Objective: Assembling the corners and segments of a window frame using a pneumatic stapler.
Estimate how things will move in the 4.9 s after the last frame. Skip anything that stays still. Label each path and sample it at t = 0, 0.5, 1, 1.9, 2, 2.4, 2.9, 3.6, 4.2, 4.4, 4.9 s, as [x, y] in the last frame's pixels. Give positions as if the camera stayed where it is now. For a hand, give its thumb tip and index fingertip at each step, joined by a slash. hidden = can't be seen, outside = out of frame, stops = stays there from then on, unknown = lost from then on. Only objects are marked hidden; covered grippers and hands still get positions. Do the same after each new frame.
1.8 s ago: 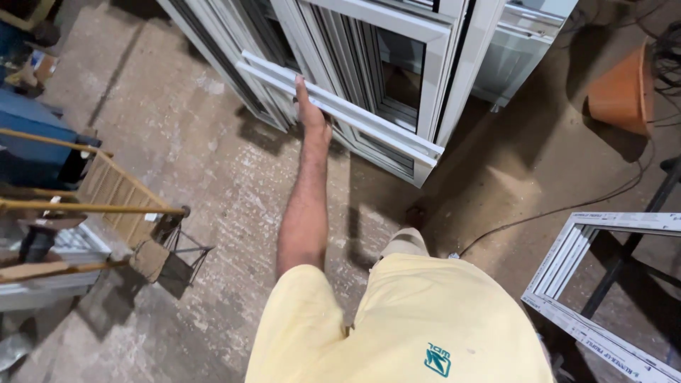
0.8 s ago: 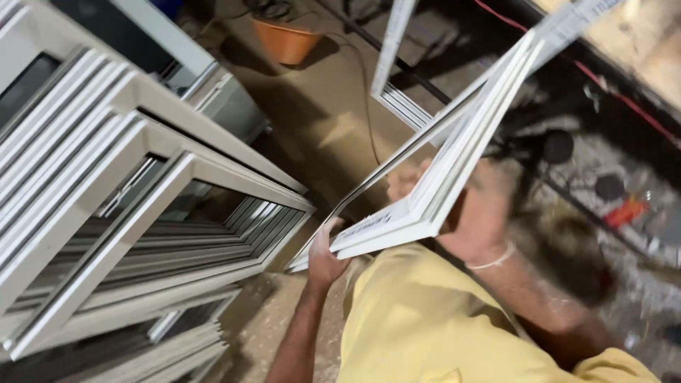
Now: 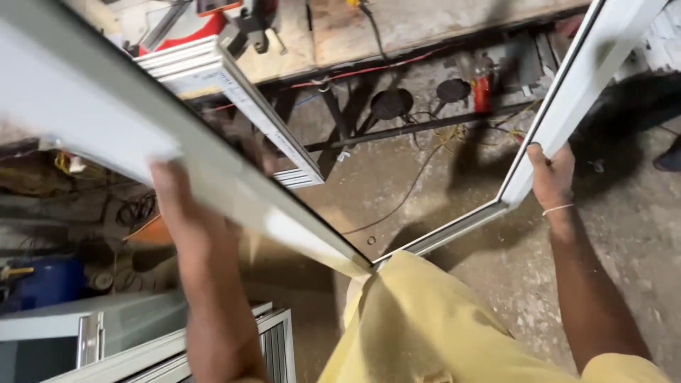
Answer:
white rectangular window frame: [367, 133] [507, 51] outside outside outside outside outside stops
yellow and black corded power tool (stapler): [356, 3] [356, 3] [356, 3] [356, 3] [356, 3] [356, 3] outside outside outside outside outside
left hand: [165, 167]/[223, 128] [397, 153]/[395, 153] [428, 128]/[411, 133] outside/[457, 2] [463, 5]/[454, 21] outside/[432, 0] outside outside outside outside outside
right hand: [523, 150]/[531, 136] [580, 123]/[601, 122] [574, 162]/[580, 166] outside outside outside outside outside outside outside outside

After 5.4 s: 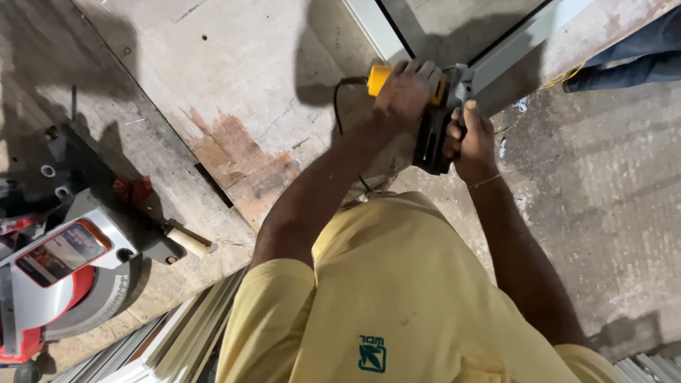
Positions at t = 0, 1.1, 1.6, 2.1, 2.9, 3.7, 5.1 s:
yellow and black corded power tool (stapler): [434, 101] [429, 122] [429, 123] [434, 107] [552, 145] [623, 145] [506, 1]
left hand: [422, 108]/[435, 75] [418, 145]/[427, 115] [416, 141]/[425, 117] [425, 104]/[433, 83] [386, 79]/[385, 82] [287, 151]/[292, 142] [511, 18]/outside
right hand: [474, 103]/[458, 118] [469, 105]/[452, 123] [469, 103]/[453, 120] [473, 106]/[456, 123] [586, 149]/[573, 166] [629, 149]/[627, 164] outside

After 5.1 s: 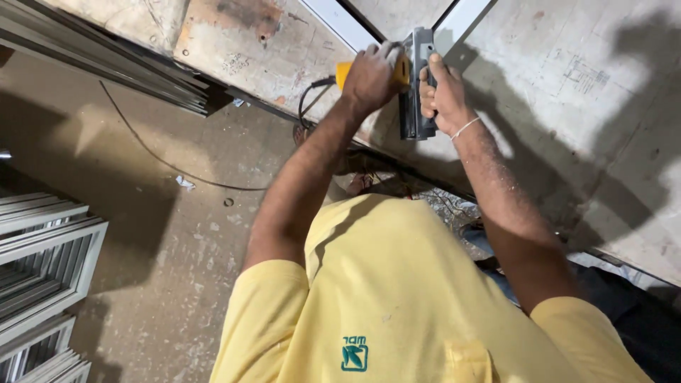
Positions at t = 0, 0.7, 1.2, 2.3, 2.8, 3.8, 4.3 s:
white rectangular window frame: [399, 13] [399, 13] [399, 13] [405, 11] [393, 15] [371, 14] [370, 19]
yellow and black corded power tool (stapler): [409, 77] [412, 65] [412, 80] [447, 186] [449, 236] [461, 221] [419, 120]
left hand: [405, 92]/[396, 53] [399, 67]/[399, 37] [394, 96]/[401, 63] [396, 92]/[388, 54] [408, 118]/[425, 81] outside [360, 68]/[342, 43]
right hand: [434, 53]/[424, 77] [442, 48]/[430, 73] [445, 48]/[433, 73] [470, 198]/[461, 214] [469, 253]/[455, 264] [477, 234]/[470, 245] [464, 121]/[446, 143]

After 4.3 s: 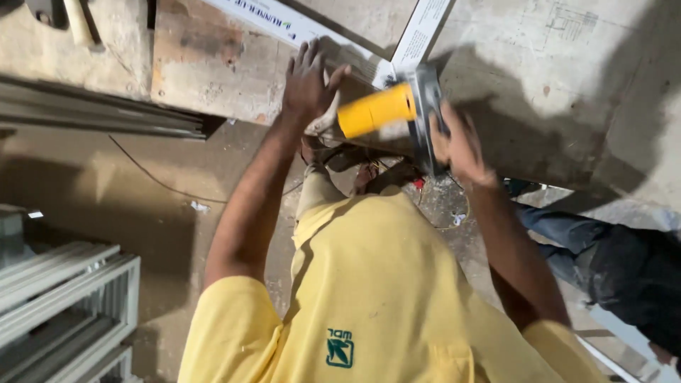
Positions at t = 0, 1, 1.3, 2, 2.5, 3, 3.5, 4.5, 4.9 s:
white rectangular window frame: [340, 21] [349, 44] stops
yellow and black corded power tool (stapler): [404, 111] [389, 61] [393, 84] [386, 63] [380, 55] [381, 83] [383, 86] [449, 252] [438, 244]
left hand: [342, 69]/[321, 48] [392, 73]/[380, 35] [391, 113]/[386, 87] [383, 69]/[376, 46] [372, 52]/[368, 24] [376, 102]/[374, 74] [375, 111]/[374, 82] [376, 122]/[374, 64] [381, 209]/[401, 175]
right hand: [448, 106]/[434, 129] [415, 33]/[410, 59] [413, 31]/[408, 56] [410, 27]/[406, 53] [404, 32]/[401, 58] [400, 34]/[397, 62] [397, 33]/[395, 60] [464, 266]/[460, 282] [447, 258]/[441, 265]

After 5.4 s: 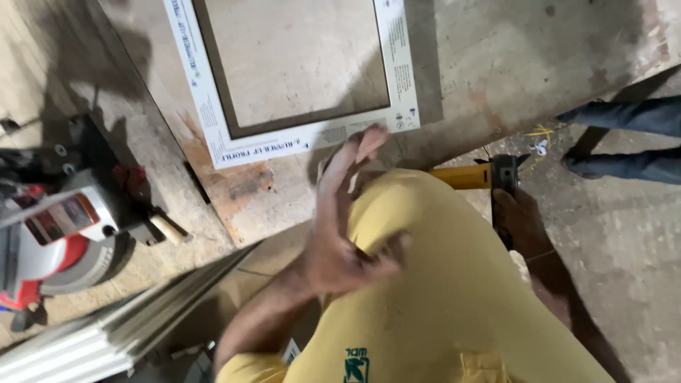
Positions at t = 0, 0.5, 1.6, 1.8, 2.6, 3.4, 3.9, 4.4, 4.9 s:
white rectangular window frame: [293, 59] [293, 59] [286, 26] [288, 33] outside outside stops
yellow and black corded power tool (stapler): [490, 181] [467, 193] [487, 200] [486, 195] [465, 120] [432, 58] [434, 81] [437, 64] [437, 50]
left hand: [405, 241]/[365, 146] [464, 202]/[453, 126] [296, 154]/[271, 123] [303, 156]/[279, 124] [386, 77]/[383, 44] [432, 72]/[418, 42] [430, 113]/[437, 81] [437, 80]/[437, 47] [435, 60]/[433, 33]
right hand: [496, 191]/[498, 203] [481, 204]/[477, 211] [499, 215]/[492, 220] [497, 212]/[492, 218] [507, 123]/[499, 148] [466, 35]/[454, 61] [467, 31]/[456, 59] stops

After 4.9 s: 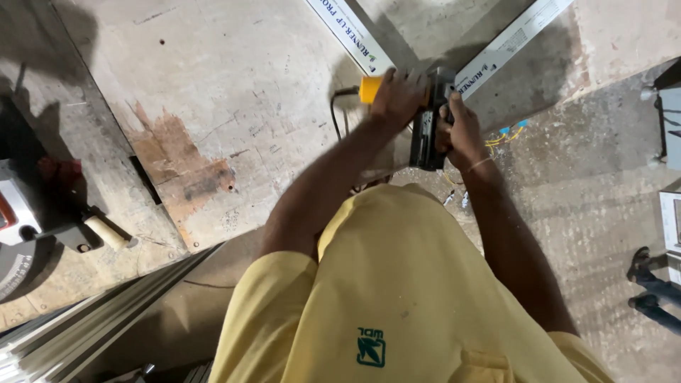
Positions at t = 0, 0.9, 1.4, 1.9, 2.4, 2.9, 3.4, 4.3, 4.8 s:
white rectangular window frame: [436, 23] [436, 23] [436, 23] [436, 23] [436, 23] [436, 23] [479, 125] [391, 85] [351, 66]
yellow and black corded power tool (stapler): [424, 104] [423, 121] [423, 109] [427, 100] [427, 108] [473, 266] [471, 290] [499, 252] [520, 233]
left hand: [419, 110]/[419, 85] [417, 139]/[427, 112] [417, 119]/[424, 90] [421, 102]/[425, 77] [423, 126]/[422, 93] [329, 147]/[315, 110] [376, 171]/[383, 137] unknown
right hand: [457, 93]/[444, 115] [458, 94]/[444, 116] [459, 92]/[445, 114] [464, 91]/[448, 112] [461, 99]/[446, 122] [494, 267]/[488, 282] [485, 299]/[480, 307] [510, 260]/[506, 271] [533, 246]/[530, 262]

